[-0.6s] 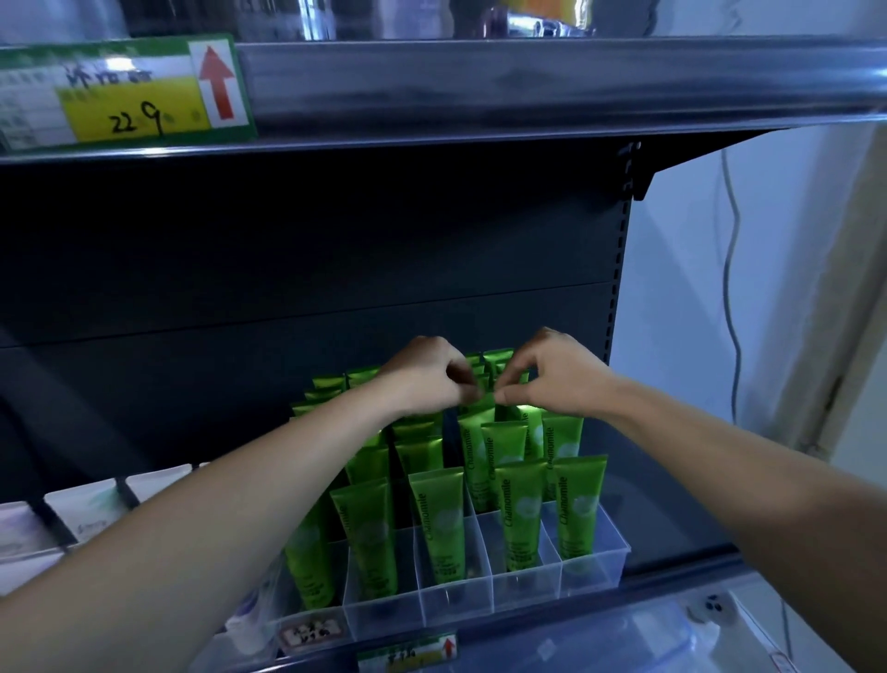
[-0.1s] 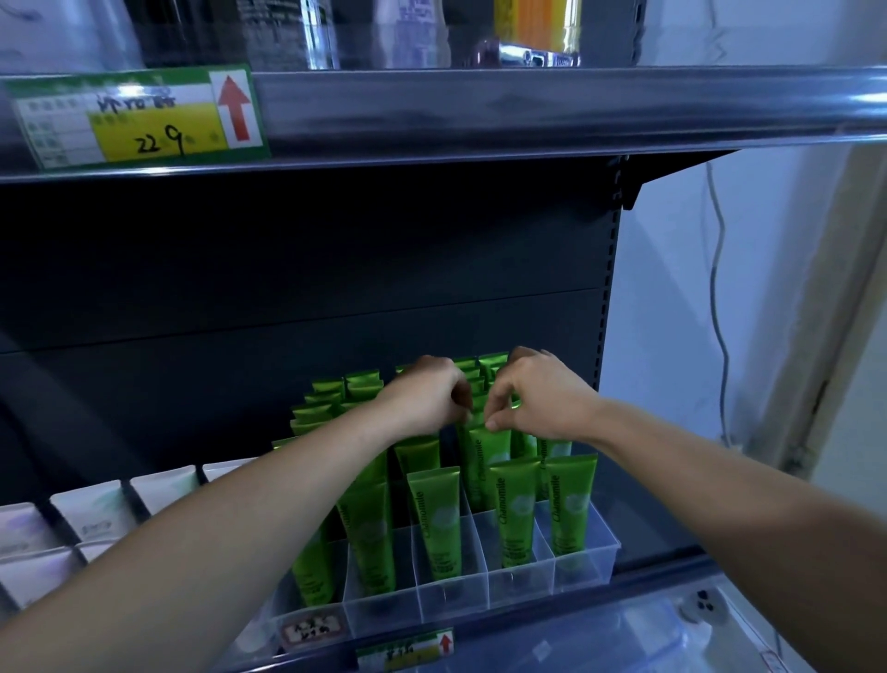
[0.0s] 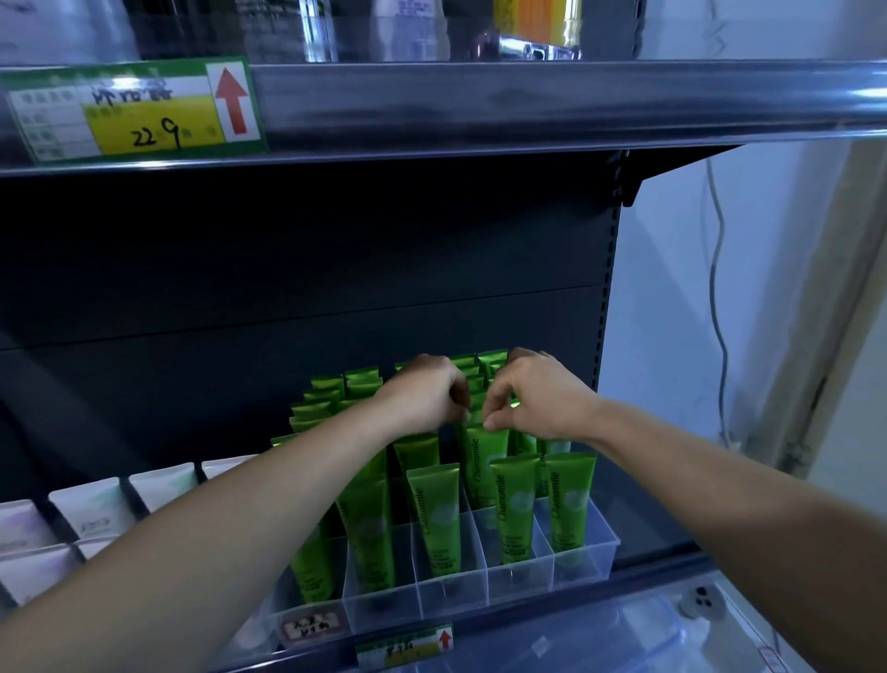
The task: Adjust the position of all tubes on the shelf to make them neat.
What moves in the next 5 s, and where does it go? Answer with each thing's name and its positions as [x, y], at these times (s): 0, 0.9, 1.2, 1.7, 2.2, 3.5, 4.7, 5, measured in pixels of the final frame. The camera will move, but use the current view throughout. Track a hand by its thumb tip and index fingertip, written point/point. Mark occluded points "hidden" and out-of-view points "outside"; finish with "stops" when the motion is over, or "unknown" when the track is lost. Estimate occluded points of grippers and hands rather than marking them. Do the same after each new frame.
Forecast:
green tube: [513, 506] [516, 507] [512, 509] [497, 515] stops
left hand: [472, 414]/[469, 407] [483, 427]/[480, 422] [479, 425]/[476, 425] [483, 421]/[473, 426] [480, 345]/[481, 350] [486, 351]/[493, 357] [505, 369]/[503, 372] [507, 368]/[504, 371]
right hand: [475, 416]/[476, 413] [486, 449]/[492, 438] [486, 454]/[486, 450] [478, 466]/[480, 459] [521, 364]/[513, 363] [514, 361]/[506, 356] [531, 380]/[530, 376] [522, 382]/[522, 379]

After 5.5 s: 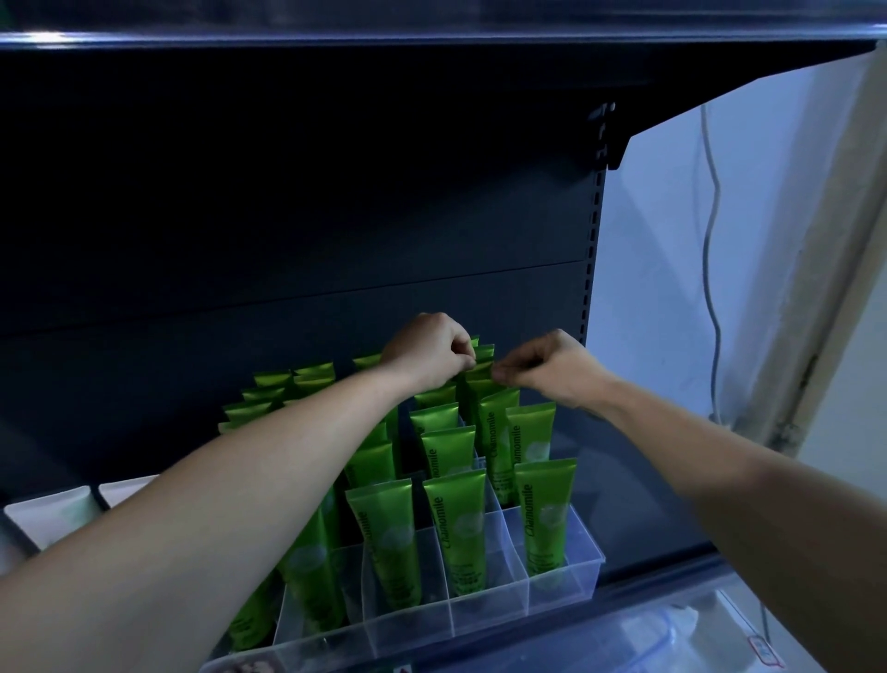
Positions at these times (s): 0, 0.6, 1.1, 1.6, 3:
green tube: [531, 436] [531, 436] [529, 438] [516, 444] [517, 447]
left hand: [475, 357]/[474, 360] [486, 347]/[484, 351] [496, 388]/[496, 393] [500, 389]/[499, 393] [476, 473]/[472, 461]
right hand: [488, 374]/[490, 370] [504, 351]/[516, 367] [525, 417]/[527, 412] [514, 424]/[518, 416] [540, 472]/[535, 457]

